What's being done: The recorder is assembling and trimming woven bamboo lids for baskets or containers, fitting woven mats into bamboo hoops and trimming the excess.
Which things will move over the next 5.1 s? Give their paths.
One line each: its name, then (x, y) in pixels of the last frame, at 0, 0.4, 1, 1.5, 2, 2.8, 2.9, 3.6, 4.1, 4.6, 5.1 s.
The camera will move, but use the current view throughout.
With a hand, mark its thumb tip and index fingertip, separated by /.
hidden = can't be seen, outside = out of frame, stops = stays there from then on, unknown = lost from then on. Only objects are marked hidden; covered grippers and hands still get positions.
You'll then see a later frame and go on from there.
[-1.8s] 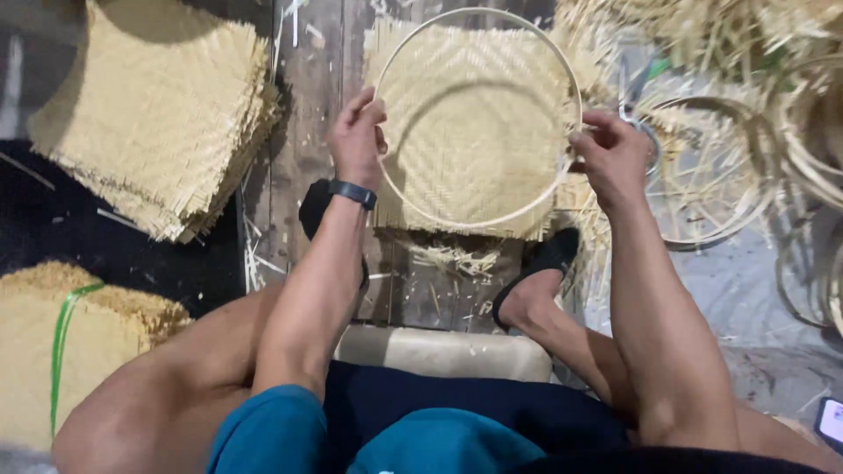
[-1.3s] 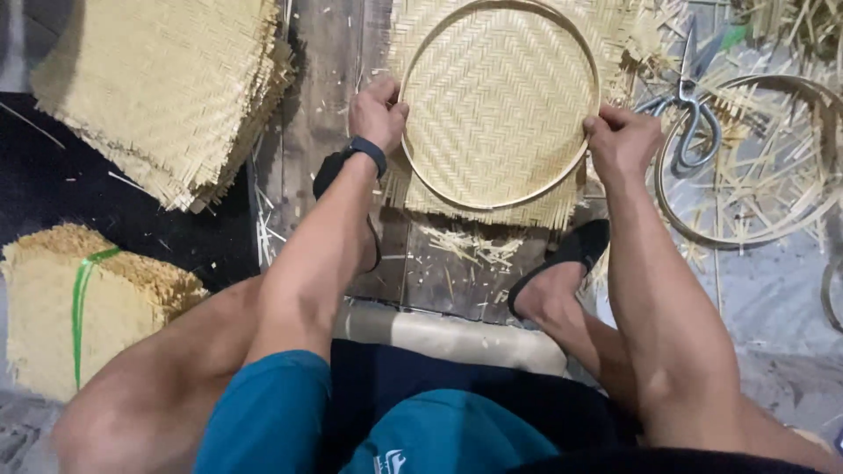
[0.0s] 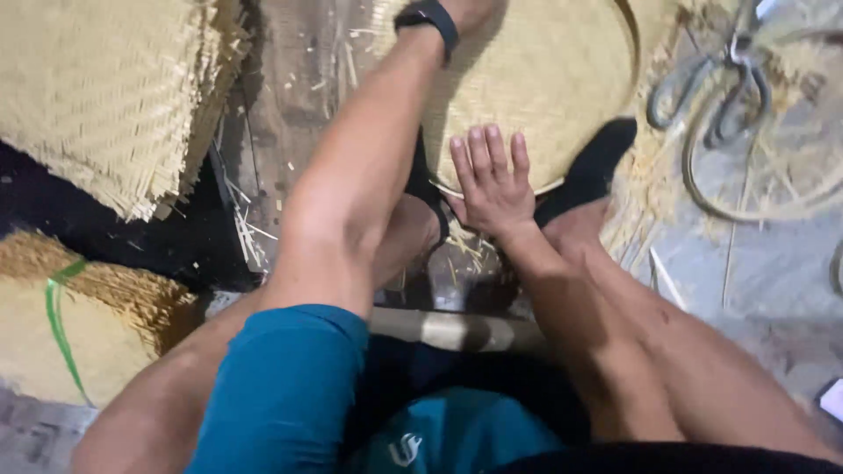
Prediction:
bamboo hoop: (527, 76) (494, 133) (490, 123) (496, 85) (523, 114) (502, 127) (496, 129) (479, 137) (478, 145) (463, 143) (475, 139)
woven bamboo mat: (527, 79) (493, 131) (492, 121) (497, 81) (524, 110) (504, 119) (498, 123) (485, 131) (483, 145) (466, 143) (477, 143)
round wooden mold: hidden hidden hidden hidden hidden (506, 129) (498, 129) (481, 137) (481, 142) (464, 141) (476, 137)
large metal scissors: (732, 61) (732, 61) (732, 61) (732, 61) (732, 61) (732, 61) (732, 61) (697, 161) (771, 105) (619, 186) (595, 149)
right hand: (445, 193)/(457, 140) (548, 11)/outside (586, 27)/(573, 58) (603, 45)/(599, 55) (786, 221)/(794, 210) (618, 148)/(592, 153) (616, 153)/(612, 144) (672, 187)/(665, 183) (689, 157)/(682, 158) (585, 210)/(613, 188) (578, 165)/(614, 160)

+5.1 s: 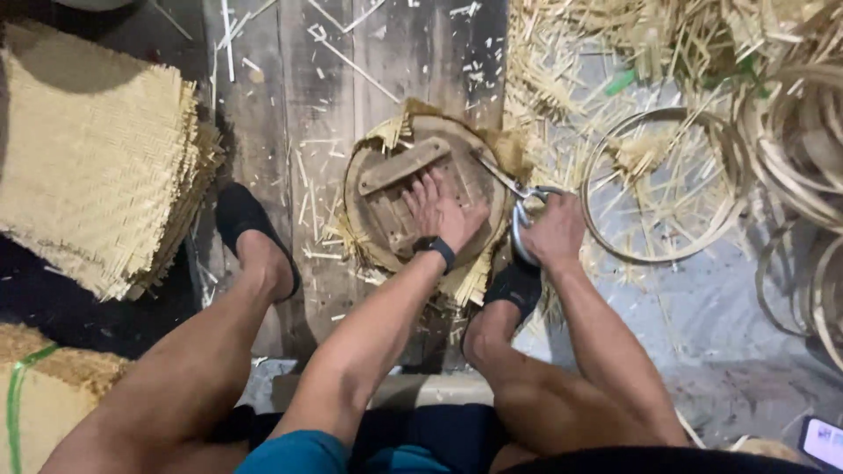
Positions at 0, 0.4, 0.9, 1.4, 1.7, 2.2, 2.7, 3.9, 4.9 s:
bamboo hoop: (427, 195) (433, 192) (433, 197) (435, 209) (428, 210) (435, 201) (424, 206) (428, 204) (428, 216)
round wooden mold: (425, 194) (432, 191) (433, 196) (435, 208) (428, 208) (436, 200) (424, 205) (427, 204) (428, 218)
large metal scissors: (519, 195) (526, 174) (533, 176) (512, 161) (522, 177) (520, 165) (525, 180) (523, 167) (487, 155)
left hand: (483, 200)/(430, 162) (485, 224)/(444, 172) (467, 250)/(453, 188) (436, 257)/(456, 211) (482, 228)/(443, 168) (465, 247)/(463, 179) (453, 256)/(462, 199) (441, 273)/(452, 214) (412, 265)/(440, 251)
right hand: (520, 208)/(552, 200) (521, 202)/(554, 200) (538, 191)/(565, 200) (525, 184)/(550, 167) (531, 198)/(563, 187) (527, 197)/(546, 201) (537, 198)/(553, 187) (536, 184)/(553, 165) (508, 169)/(523, 151)

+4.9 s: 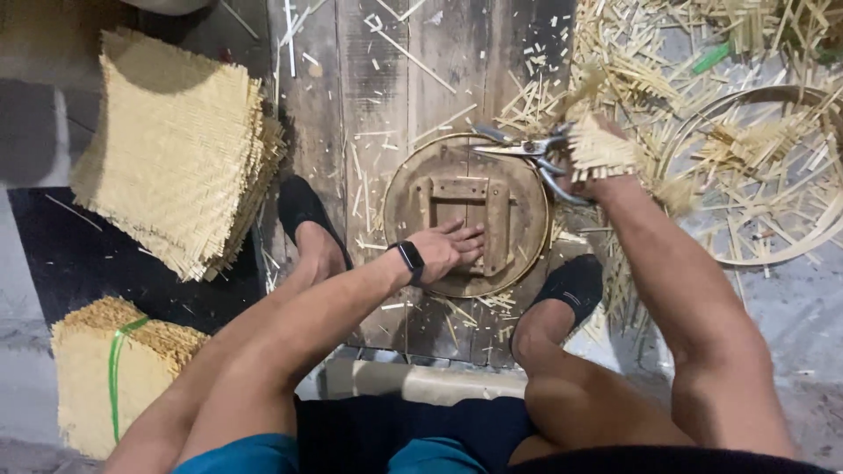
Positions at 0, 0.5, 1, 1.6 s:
bamboo hoop: (468, 216) (459, 220) (459, 220) (464, 233)
large metal scissors: (535, 150) (643, 201) (754, 20) (627, 172)
left hand: (451, 264)/(480, 251) (448, 267)/(474, 255) (443, 278)/(468, 258) (521, 165)/(511, 158)
right hand: (559, 164)/(576, 145) (643, 211)/(672, 239) (730, 40)/(747, 48) (538, 229)/(544, 229)

